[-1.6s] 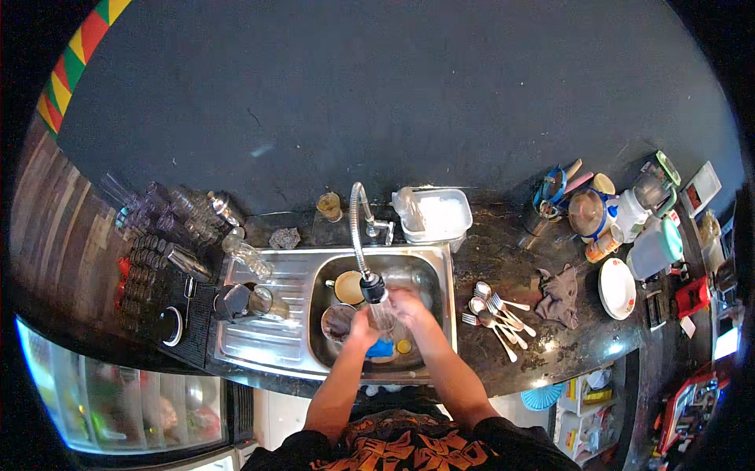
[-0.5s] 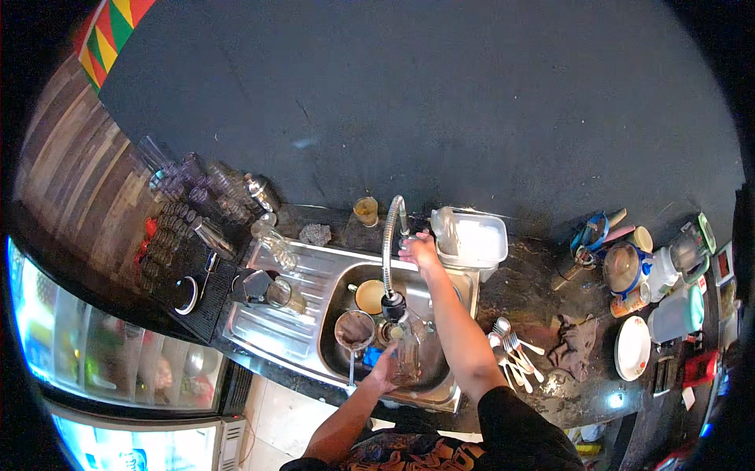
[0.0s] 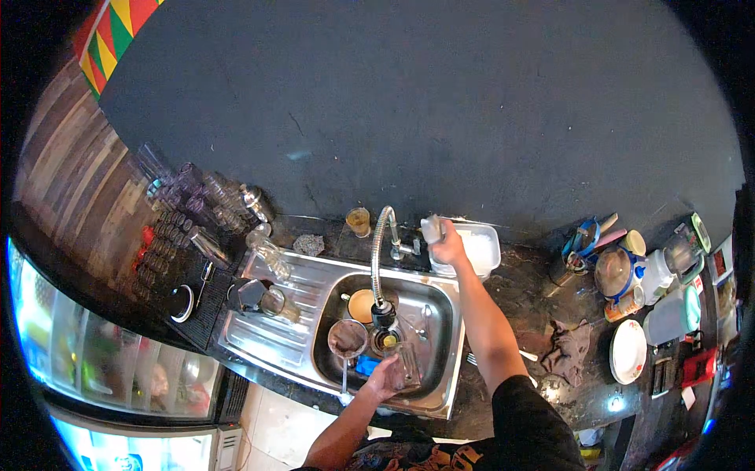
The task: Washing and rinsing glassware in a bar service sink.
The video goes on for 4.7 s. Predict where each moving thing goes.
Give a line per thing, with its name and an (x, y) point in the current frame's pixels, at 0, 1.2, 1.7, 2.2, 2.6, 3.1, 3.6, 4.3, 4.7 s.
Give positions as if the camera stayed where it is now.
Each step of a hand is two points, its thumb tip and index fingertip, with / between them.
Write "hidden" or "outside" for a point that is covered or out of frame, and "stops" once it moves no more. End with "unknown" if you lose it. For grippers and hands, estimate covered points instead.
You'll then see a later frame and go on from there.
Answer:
clear glass mug: (408, 364) (400, 347) (384, 357) (374, 356) (385, 350) (397, 346) (399, 343) (380, 334) (367, 335)
gray dishwashing scrub cloth: (433, 230) (404, 353) (389, 362) (409, 342) (405, 353) (412, 347) (400, 348) (406, 346) (416, 340)
left hand: (397, 355)/(414, 356) (391, 339)/(410, 343) (383, 340)/(395, 344) (358, 329)/(391, 334) (371, 329)/(401, 332) (380, 336)/(398, 336) (383, 337)/(396, 339) (365, 333)/(381, 326) (359, 330)/(376, 323)
right hand: (442, 242)/(452, 222) (401, 359)/(410, 344) (382, 364)/(393, 351) (399, 347)/(407, 339) (401, 359)/(413, 340) (404, 350)/(405, 339) (396, 352)/(409, 333) (397, 342)/(415, 339) (410, 344)/(423, 334)

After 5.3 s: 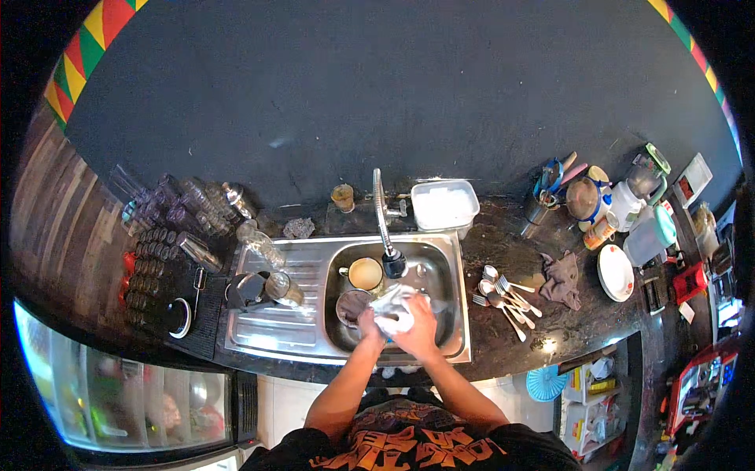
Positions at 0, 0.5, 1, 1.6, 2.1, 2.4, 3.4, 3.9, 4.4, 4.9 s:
clear glass mug: (390, 306) (404, 307) (406, 303) (409, 308) (414, 317) (415, 317) (412, 321) (409, 311) (397, 325) (383, 320)
gray dishwashing scrub cloth: (398, 320) (425, 316) (437, 307) (422, 316) (434, 310) (434, 304) (444, 292) (434, 298) (447, 292) (412, 327)
left hand: (375, 303)/(384, 297) (391, 303)/(403, 297) (393, 298)/(406, 291) (395, 299)/(408, 297) (398, 301)/(416, 298) (400, 295)/(415, 295) (403, 316)/(413, 308) (407, 303)/(415, 298) (392, 313)/(403, 309) (385, 304)/(397, 312)
right hand: (408, 311)/(409, 295) (419, 320)/(421, 303) (433, 309)/(433, 292) (416, 320)/(420, 305) (430, 299)/(417, 300) (431, 304)/(425, 302) (439, 299)/(444, 288) (435, 302)/(429, 295) (442, 304)/(437, 296) (405, 329)/(406, 325)

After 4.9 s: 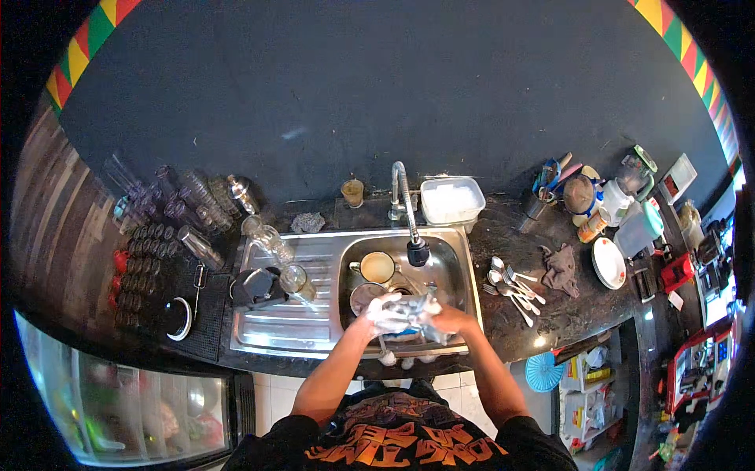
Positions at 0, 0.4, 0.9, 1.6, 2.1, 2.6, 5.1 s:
clear glass mug: (398, 313) (401, 316) (416, 309) (410, 289) (410, 293) (404, 292) (423, 305)
gray dishwashing scrub cloth: (427, 318) (435, 319) (445, 309) (439, 300) (427, 308) (418, 314) (436, 316)
left hand: (400, 297)/(411, 304) (384, 299)/(407, 293) (405, 297)/(414, 296) (408, 284)/(418, 277) (410, 282)/(417, 281) (400, 280)/(408, 280) (417, 289)/(426, 287)
right hand: (421, 320)/(420, 317) (428, 312)/(420, 312) (438, 323)/(435, 298) (437, 297)/(437, 300) (423, 317)/(415, 297) (412, 319)/(411, 298) (439, 315)/(431, 307)

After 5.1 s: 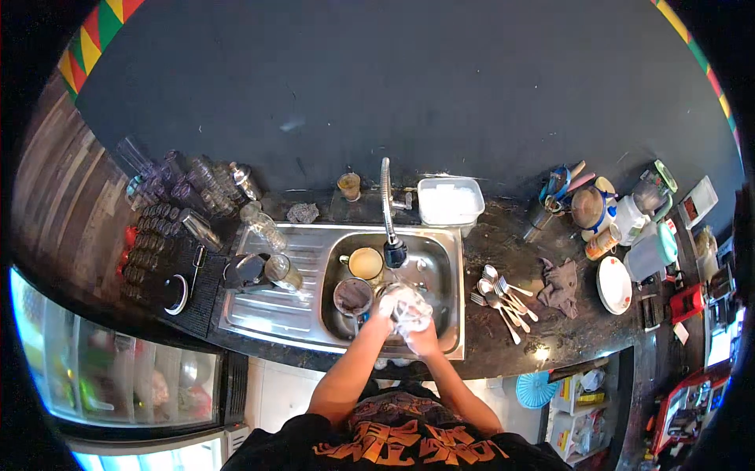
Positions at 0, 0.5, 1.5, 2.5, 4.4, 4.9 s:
clear glass mug: (405, 307) (398, 303) (372, 306) (375, 297) (354, 309) (381, 316)
gray dishwashing scrub cloth: (413, 321) (419, 310) (379, 329) (446, 239) (427, 195) (427, 195)
left hand: (400, 291)/(411, 290) (385, 283)/(402, 285) (372, 285)/(378, 291) (366, 282)/(375, 280) (350, 300)/(357, 296) (383, 304)/(380, 297)
right hand: (416, 321)/(408, 312) (412, 316)/(414, 312) (378, 332)/(377, 318) (451, 235)/(448, 236) (386, 284)/(388, 281) (382, 271)/(386, 270)

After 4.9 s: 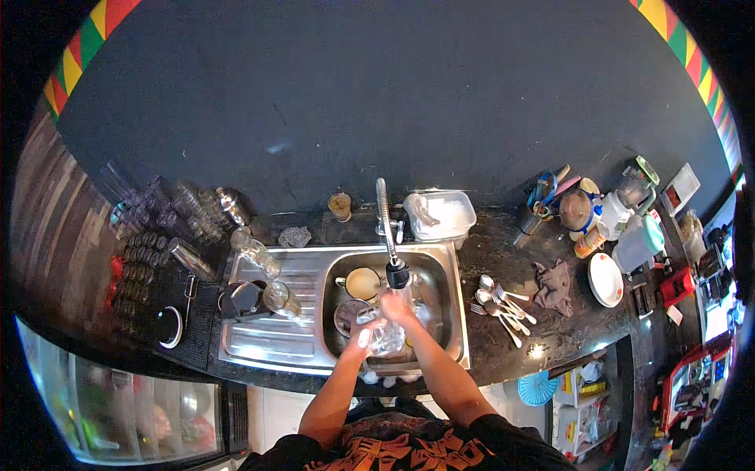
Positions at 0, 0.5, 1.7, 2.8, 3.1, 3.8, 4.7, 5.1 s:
clear glass mug: (383, 334) (377, 332) (393, 323) (385, 307) (393, 313) (417, 307) (396, 308) (400, 309)
left hand: (384, 322)/(380, 316) (377, 322)/(375, 316) (372, 280)/(378, 283) (368, 282)/(376, 285) (383, 284)/(401, 290) (384, 271)/(393, 273) (385, 296)/(395, 298) (406, 308)/(406, 300)
right hand: (379, 289)/(383, 288) (395, 285)/(393, 289) (411, 298)/(414, 314) (404, 287)/(401, 295) (407, 299)/(396, 304) (440, 292)/(440, 304) (405, 287)/(396, 292) (414, 285)/(414, 300)

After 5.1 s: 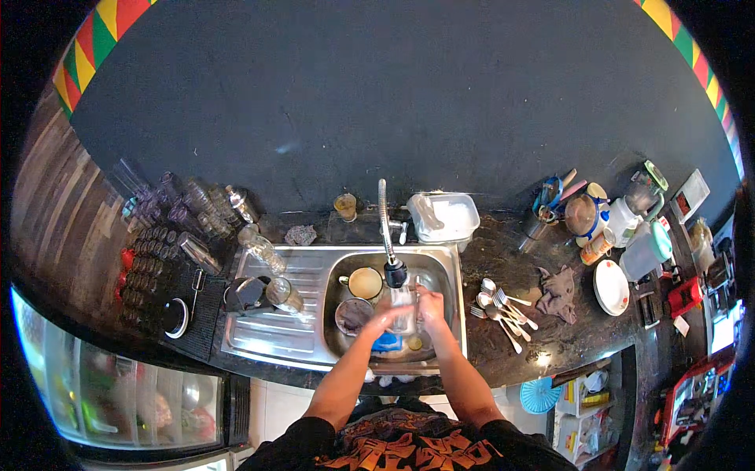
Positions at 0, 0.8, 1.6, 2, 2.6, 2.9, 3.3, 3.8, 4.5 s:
left hand: (409, 308)/(411, 301) (410, 298)/(409, 291) (401, 299)/(404, 294) (391, 298)/(408, 303) (381, 300)/(387, 298) (372, 302)/(379, 301) (370, 302)/(377, 301) (370, 301)/(377, 301) (389, 306)/(399, 311)
right hand: (420, 287)/(419, 301) (425, 298)/(424, 310) (420, 301)/(418, 302) (419, 297)/(420, 302) (421, 290)/(422, 301) (416, 288)/(412, 294) (423, 291)/(422, 304) (429, 288)/(430, 302) (414, 299)/(399, 300)

